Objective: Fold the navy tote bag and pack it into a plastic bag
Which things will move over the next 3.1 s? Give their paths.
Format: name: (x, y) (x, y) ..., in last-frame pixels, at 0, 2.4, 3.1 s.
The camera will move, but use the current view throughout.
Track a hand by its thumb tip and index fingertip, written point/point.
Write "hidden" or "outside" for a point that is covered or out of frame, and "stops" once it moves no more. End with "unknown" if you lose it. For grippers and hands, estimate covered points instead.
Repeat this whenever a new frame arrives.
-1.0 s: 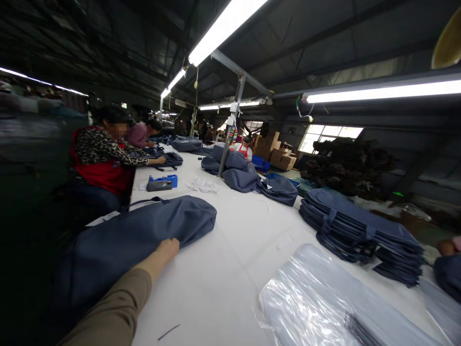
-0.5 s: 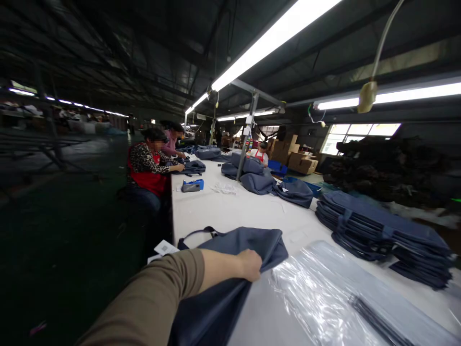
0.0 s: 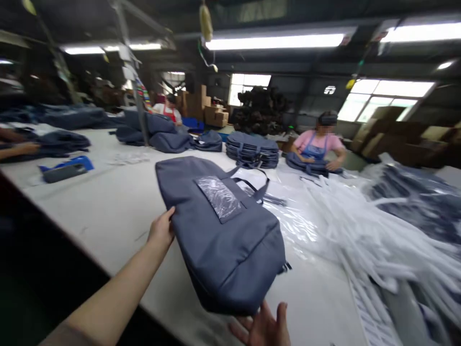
navy tote bag: (223, 231) (247, 268) (254, 264)
left hand: (176, 211)/(180, 209) (221, 229)/(220, 226) (250, 230)/(252, 224)
right hand: (284, 302)/(250, 291) (291, 261)/(289, 255) (286, 249)/(284, 243)

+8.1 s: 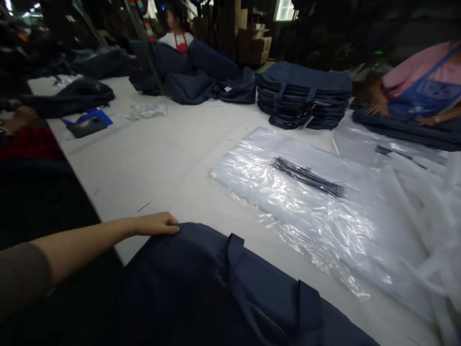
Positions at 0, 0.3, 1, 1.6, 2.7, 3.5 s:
navy tote bag: (223, 303) (235, 319) (230, 343) outside (239, 318) hidden
clear plastic bag: (303, 192) (303, 192) (303, 192) (303, 192) (303, 192) (291, 188)
left hand: (184, 228)/(171, 234) (190, 222)/(182, 232) (210, 242)/(219, 228) (231, 276)/(233, 287) (223, 325)/(252, 307) (250, 178)/(245, 179)

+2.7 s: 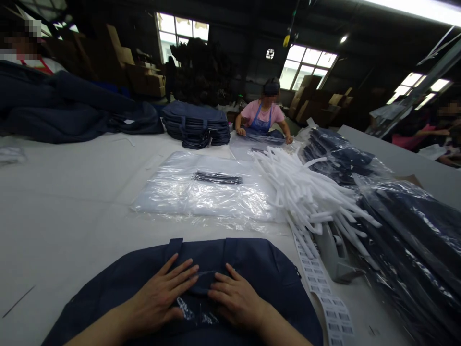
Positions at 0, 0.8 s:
left hand: (183, 316)/(200, 280) (179, 197)/(174, 200)
right hand: (217, 313)/(208, 296) (246, 209)/(244, 213)

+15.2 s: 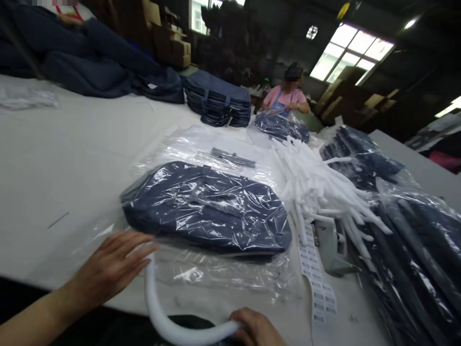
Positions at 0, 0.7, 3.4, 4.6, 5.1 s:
clear plastic bag: (202, 226) (202, 226) (192, 216) (201, 223) (202, 225)
white foam strip: (173, 332) (129, 328) hidden hidden hidden
left hand: (142, 258)/(157, 246) (91, 258)/(124, 275) unknown
right hand: (240, 329)/(233, 325) (222, 280)/(213, 278) (274, 247)/(273, 237) (210, 249)/(199, 239) (205, 256)/(196, 245)

